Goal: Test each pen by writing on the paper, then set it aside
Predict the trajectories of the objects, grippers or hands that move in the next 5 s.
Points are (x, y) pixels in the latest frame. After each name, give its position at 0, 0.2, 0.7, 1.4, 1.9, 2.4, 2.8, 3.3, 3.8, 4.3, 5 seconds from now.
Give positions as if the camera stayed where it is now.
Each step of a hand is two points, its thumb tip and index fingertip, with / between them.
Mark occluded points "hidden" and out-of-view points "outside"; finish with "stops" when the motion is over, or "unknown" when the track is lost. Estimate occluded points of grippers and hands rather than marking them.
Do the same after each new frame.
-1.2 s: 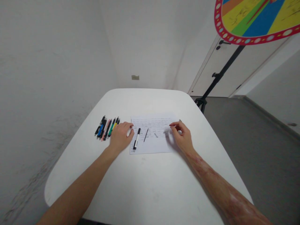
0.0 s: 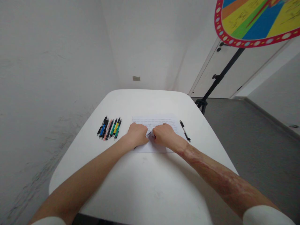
white pen with black grip: (140, 130) (140, 130) (140, 130) (140, 130) (140, 130) (139, 135) (144, 136) stops
thin black ink refill: (148, 134) (148, 133) (147, 134) (149, 135) (150, 136) (162, 128) (166, 127) (158, 131) (158, 131) (158, 131) (155, 130)
left hand: (145, 138)/(143, 137) (146, 137)/(143, 136) (142, 137)/(142, 138) (143, 138)/(143, 139) (147, 138)/(146, 139) (138, 137)/(136, 137) (144, 137)/(142, 137) stops
right hand: (155, 137)/(155, 138) (156, 137)/(156, 138) (159, 129)/(159, 129) (154, 133)/(154, 133) (152, 135)/(152, 135) (166, 126)/(165, 128) (169, 126)/(169, 127) (156, 131)/(155, 131) (156, 131)/(157, 131) (157, 131)/(157, 132) (164, 133)/(164, 133)

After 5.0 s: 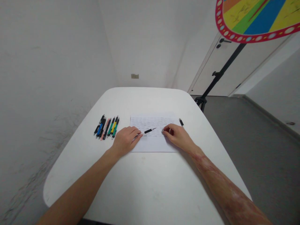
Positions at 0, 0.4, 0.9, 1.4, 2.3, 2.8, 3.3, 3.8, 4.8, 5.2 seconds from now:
white pen with black grip: (143, 134) (144, 134) (144, 135) (145, 135) (146, 135) (147, 136) (147, 136) (148, 137) (151, 133) (151, 135)
right hand: (163, 132)/(163, 132) (160, 131)/(159, 130) (160, 131)/(160, 130) (159, 132)/(158, 131) (162, 132)/(160, 132) (158, 135)/(158, 136) (158, 133)/(164, 141) (159, 134)/(162, 140) (164, 129)/(159, 133) (155, 137)/(148, 134)

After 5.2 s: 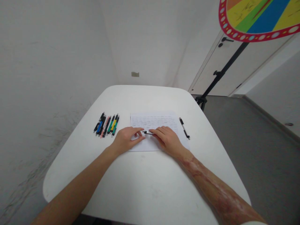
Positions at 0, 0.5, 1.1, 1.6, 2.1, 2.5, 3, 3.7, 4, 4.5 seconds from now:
white pen with black grip: (151, 133) (170, 122) (168, 123) (168, 123) (168, 123) (162, 124) (153, 129) (155, 130) stops
left hand: (144, 138)/(143, 130) (140, 146)/(143, 130) (140, 145)/(142, 130) (139, 141)/(142, 130) stops
right hand: (154, 136)/(148, 132) (178, 108)/(174, 125) (176, 114)/(173, 125) (176, 112)/(174, 124) (176, 110)/(173, 124) (161, 112)/(165, 123) (145, 127)/(145, 127) (147, 129)/(150, 132) stops

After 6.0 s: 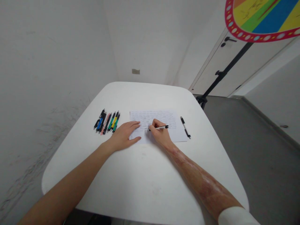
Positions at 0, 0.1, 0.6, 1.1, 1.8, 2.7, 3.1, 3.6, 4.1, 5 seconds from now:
white pen with black grip: (159, 128) (159, 128) (164, 127) (192, 120) (189, 125) stops
green pen with black grip: (116, 123) (116, 123) (116, 123) (116, 123) (116, 123) (125, 122) (146, 132) (146, 134) (144, 134) (144, 135)
left hand: (140, 138)/(142, 126) (140, 138)/(142, 126) (140, 139)/(143, 127) (140, 140)/(144, 129) (137, 134)/(139, 129) (124, 124)/(122, 125) (142, 134)/(140, 134) (144, 135)/(144, 134) stops
right hand: (151, 127)/(155, 130) (151, 126)/(155, 130) (159, 130)/(157, 122) (187, 126)/(184, 113) (185, 126)/(184, 120) (191, 122)/(191, 118) (156, 130)/(158, 137) (157, 132)/(160, 139) (155, 134)/(154, 138) (153, 136)/(150, 136)

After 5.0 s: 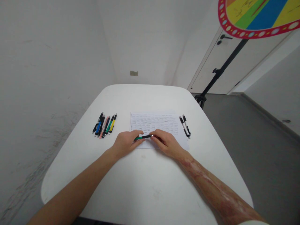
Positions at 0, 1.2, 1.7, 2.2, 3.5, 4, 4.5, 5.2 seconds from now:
green pen with black grip: (142, 137) (142, 136) (139, 135) (138, 134) (133, 135) (134, 138) (137, 137) (137, 137)
thin black ink refill: hidden hidden (148, 132) (147, 131) (155, 126) (152, 129) (151, 130) (143, 131)
small silver pen tip cone: hidden (151, 136) (156, 128) (157, 131) stops
left hand: (144, 139)/(142, 135) (143, 138)/(141, 137) (141, 136)/(140, 135) (140, 135)/(139, 133) (137, 133)/(133, 136) (137, 129)/(133, 134) (141, 133)/(138, 136) (146, 137)/(140, 142)
right hand: (151, 137)/(148, 138) (152, 137)/(147, 135) (158, 131)/(153, 128) (159, 133)/(157, 133) (165, 124)/(164, 126) (161, 127)/(161, 129) (162, 126)/(161, 127) (153, 137)/(154, 139)

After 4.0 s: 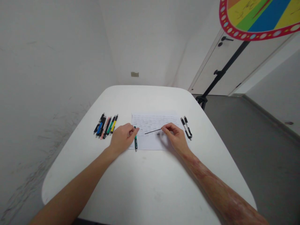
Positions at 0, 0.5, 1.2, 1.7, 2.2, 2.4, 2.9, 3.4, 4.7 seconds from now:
thin black ink refill: (154, 131) (152, 132) (144, 133) (144, 133) (144, 133) (144, 133) (144, 133) hidden (149, 135)
left hand: (139, 130)/(134, 135) (142, 134)/(140, 137) (147, 139)/(142, 143) (131, 129)/(131, 129) (131, 130)/(132, 129) (130, 128)/(132, 128) (144, 130)/(139, 132) (147, 131)/(146, 129) (145, 136)/(145, 138)
right hand: (162, 128)/(162, 130) (163, 127)/(163, 129) (155, 138)/(156, 140) (171, 125)/(169, 126) (171, 126)/(168, 125) (168, 127)/(167, 126) (157, 137)/(154, 135) (155, 138)/(153, 137) (158, 133)/(157, 132)

